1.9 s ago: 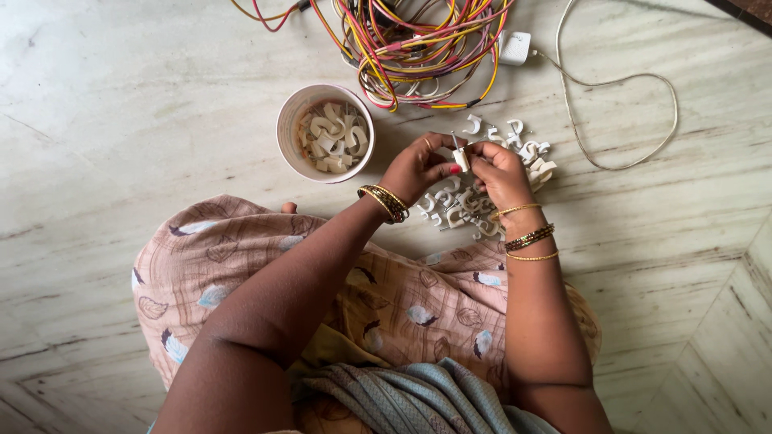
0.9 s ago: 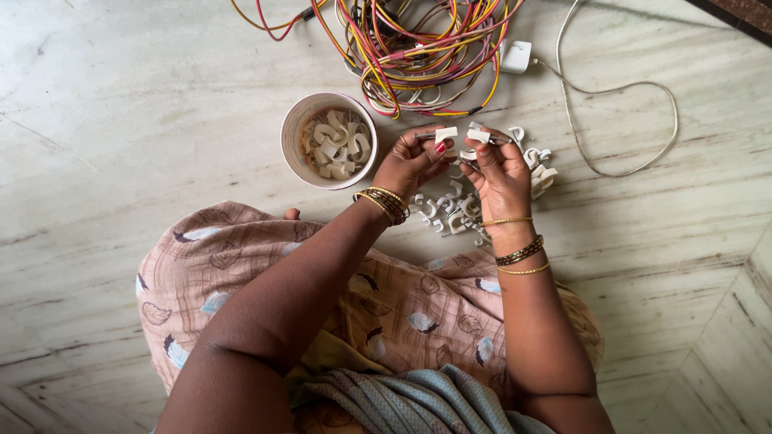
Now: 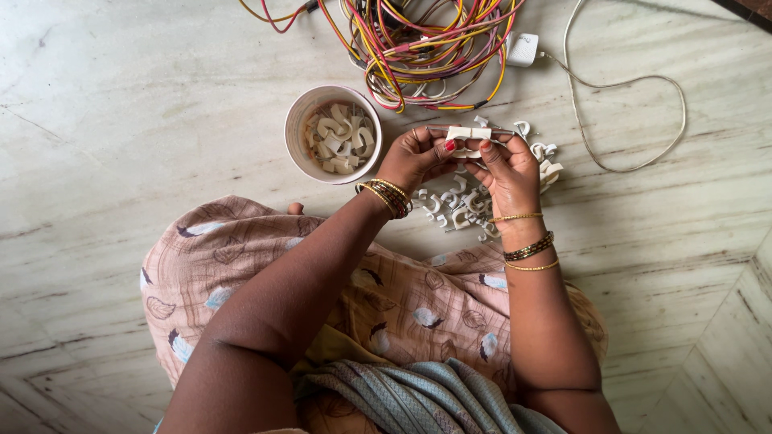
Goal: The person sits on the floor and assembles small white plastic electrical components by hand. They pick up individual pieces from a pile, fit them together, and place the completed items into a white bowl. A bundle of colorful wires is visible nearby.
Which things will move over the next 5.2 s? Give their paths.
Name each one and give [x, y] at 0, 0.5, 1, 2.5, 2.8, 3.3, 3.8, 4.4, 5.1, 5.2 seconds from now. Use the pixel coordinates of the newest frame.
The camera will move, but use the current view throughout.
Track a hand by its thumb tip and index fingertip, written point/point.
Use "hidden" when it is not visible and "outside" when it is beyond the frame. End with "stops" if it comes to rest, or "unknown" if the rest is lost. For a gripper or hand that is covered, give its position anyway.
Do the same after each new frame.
cream cable clip with nail: [458, 135] [459, 136] [459, 137] [417, 107] hidden hidden hidden hidden hidden hidden
cream cable clip with nail: [480, 135] [481, 137] [480, 138] [475, 125] [371, 122] hidden hidden hidden hidden hidden
left hand: [448, 146]/[453, 134] [448, 146]/[454, 133] [448, 147]/[454, 135] [419, 127]/[419, 107] [341, 114]/[344, 112] [389, 125]/[389, 106] [438, 177]/[439, 173] [422, 168]/[426, 159] [443, 176]/[440, 154] [444, 176]/[452, 150]
right hand: [487, 141]/[484, 134] [488, 143]/[486, 137] [486, 144]/[486, 136] [479, 135]/[483, 122] [382, 134]/[385, 118] [418, 135]/[419, 123] [472, 170]/[487, 150] [469, 172]/[483, 166] stops

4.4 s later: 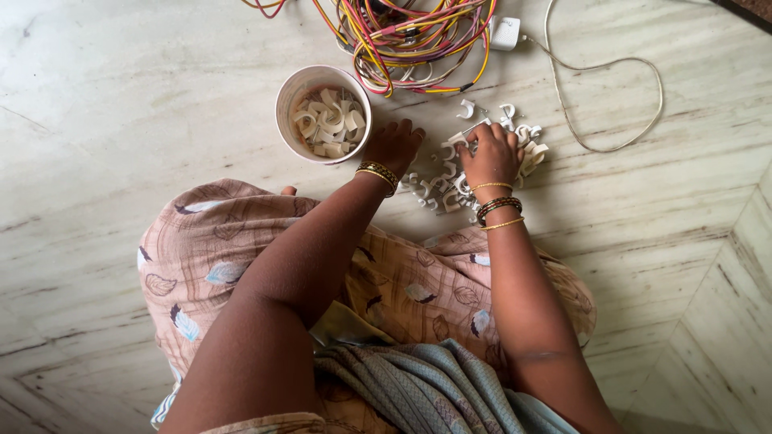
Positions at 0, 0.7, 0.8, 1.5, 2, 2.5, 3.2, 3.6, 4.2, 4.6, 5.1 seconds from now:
white cable clip with nail: hidden [427, 140] [432, 134] [436, 102] [451, 100] [451, 98] [450, 99] [449, 98] hidden hidden hidden
white cable clip with nail: hidden [466, 141] [467, 139] [479, 104] [474, 98] [472, 97] [472, 101] [470, 98] hidden hidden hidden
left hand: [412, 147]/[416, 138] [433, 147]/[429, 126] [434, 145]/[441, 120] [437, 112]/[438, 95] [442, 106]/[443, 97] [446, 102]/[443, 95] [445, 101]/[443, 96] [442, 99]/[442, 95] [330, 86]/[331, 89] [368, 83]/[371, 66] [411, 154]/[422, 147]
right hand: [458, 148]/[471, 141] [460, 148]/[474, 145] [460, 146]/[474, 143] [471, 118]/[490, 103] [474, 112]/[480, 99] [469, 112]/[475, 101] [466, 114]/[474, 103] [463, 111]/[473, 100] [361, 84]/[356, 80] [411, 103]/[413, 92] [452, 158]/[455, 131]

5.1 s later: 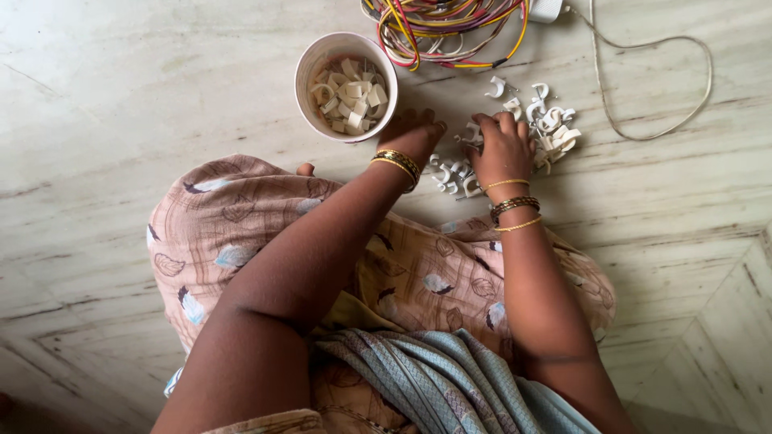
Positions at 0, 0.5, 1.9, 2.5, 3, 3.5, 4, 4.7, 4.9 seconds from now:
white cable clip with nail: hidden hidden [452, 114] [474, 99] [482, 95] [482, 93] [482, 93] hidden hidden
white cable clip with nail: hidden [484, 134] [488, 110] [498, 99] [504, 97] [505, 95] [505, 93] [532, 80] [518, 83]
left hand: [427, 143]/[439, 135] [426, 143]/[434, 134] [467, 133]/[465, 105] [469, 110]/[467, 88] [475, 106]/[479, 86] [477, 107]/[479, 86] [477, 105]/[479, 83] [343, 87]/[345, 92] [353, 79]/[359, 72]
right hand: [470, 150]/[476, 121] [470, 147]/[486, 123] [489, 123]/[501, 103] [502, 111]/[514, 90] [507, 108]/[520, 89] [505, 108]/[520, 87] [503, 105]/[520, 84] [504, 104]/[508, 83] [488, 106]/[493, 89]

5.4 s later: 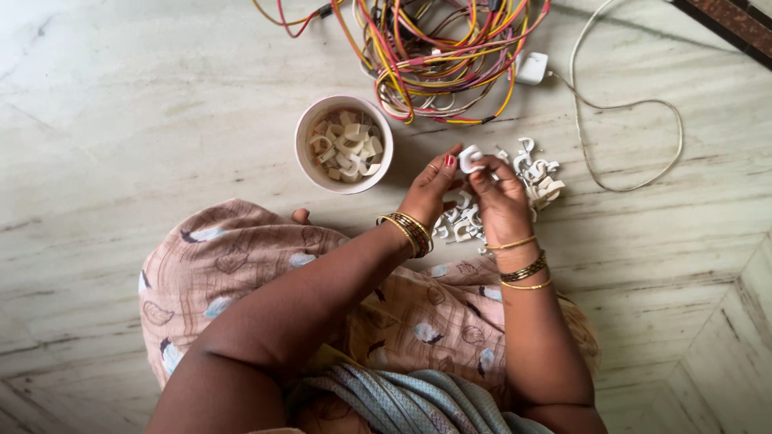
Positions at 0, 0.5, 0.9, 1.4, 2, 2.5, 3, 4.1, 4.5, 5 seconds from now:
white cable clip with nail: [472, 158] [502, 161] [484, 165] [484, 163] [482, 167] [398, 144] hidden hidden hidden hidden
white C-shaped cable clip: [467, 146] [455, 153] [464, 163] [467, 160] [464, 161] [379, 135] hidden hidden hidden hidden
white cable clip with nail: hidden hidden hidden hidden hidden hidden hidden [459, 186] [470, 178] [496, 164]
white cable clip with nail: hidden hidden hidden hidden hidden hidden hidden [436, 176] [454, 173] hidden
left hand: [455, 164]/[458, 149] [456, 161]/[454, 144] [463, 165]/[463, 158] [465, 164]/[463, 156] [464, 164]/[461, 160] [376, 138]/[372, 124] [396, 146]/[409, 124] [444, 188]/[439, 161] [454, 188]/[454, 165] [431, 179]/[431, 176]
right hand: [475, 176]/[474, 166] [496, 172]/[502, 150] [484, 174]/[490, 157] [485, 173]/[490, 156] [482, 175]/[488, 160] [399, 155]/[406, 134] [430, 164]/[432, 149] [456, 197]/[472, 178] [464, 193]/[472, 168] [492, 175]/[498, 153]

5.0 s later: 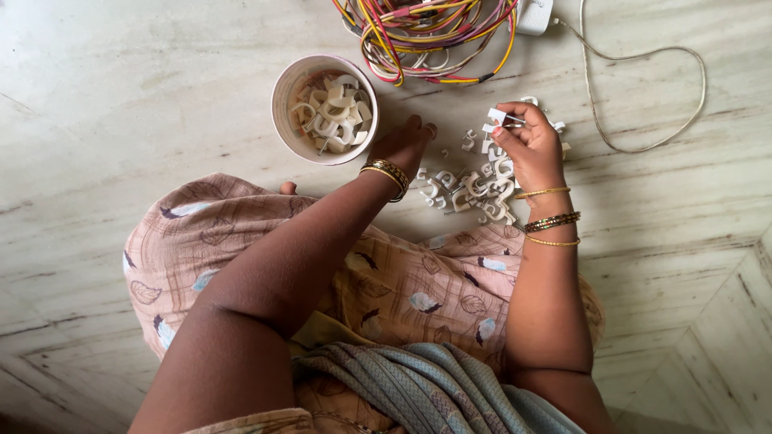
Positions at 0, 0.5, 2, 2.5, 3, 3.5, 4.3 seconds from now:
white cable clip with nail: [496, 118] [496, 115] [486, 117] [486, 117] [488, 120] [489, 121] [438, 128]
left hand: [428, 140]/[429, 138] [445, 172]/[448, 172] [464, 127]/[463, 107] [465, 130]/[462, 109] [468, 133]/[464, 111] [470, 132]/[467, 115] [350, 69]/[344, 56]
right hand: [491, 130]/[498, 106] [490, 128]/[498, 105] [489, 127]/[489, 109] [490, 129]/[490, 111] [491, 129]/[490, 111] [494, 130]/[492, 113] [459, 123]/[455, 117]

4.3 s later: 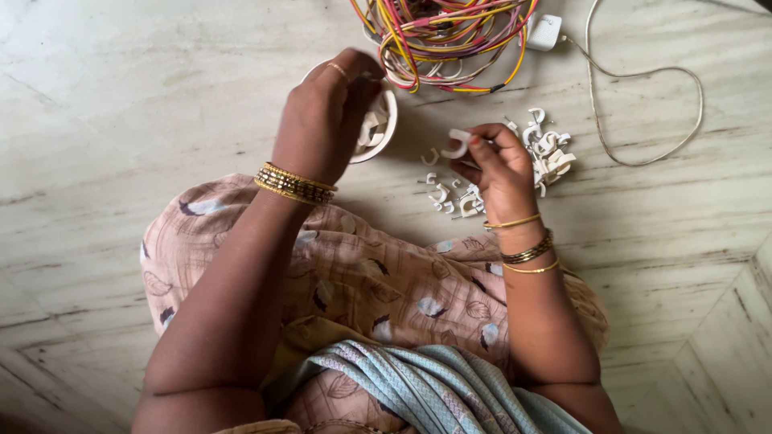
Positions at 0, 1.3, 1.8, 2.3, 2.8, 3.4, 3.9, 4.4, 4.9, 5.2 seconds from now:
small white cable clip: hidden hidden [479, 157] [509, 147] [520, 138] [510, 136] [474, 136] [481, 141] stops
small white cable clip: hidden hidden hidden hidden hidden [472, 150] [461, 135] [470, 139] stops
left hand: [380, 86]/[375, 73] [398, 120]/[406, 96] [432, 174]/[444, 169] [469, 180]/[479, 167] [468, 177]/[472, 173] [459, 147]/[464, 141] [453, 138]/[460, 131] [463, 142]/[468, 135] stops
right hand: [478, 140]/[475, 133] [435, 186]/[436, 166] [474, 161]/[487, 153] [505, 148]/[515, 144] [522, 145]/[528, 128] [515, 143]/[515, 130] [477, 148]/[481, 135] [487, 148]/[488, 136] stops

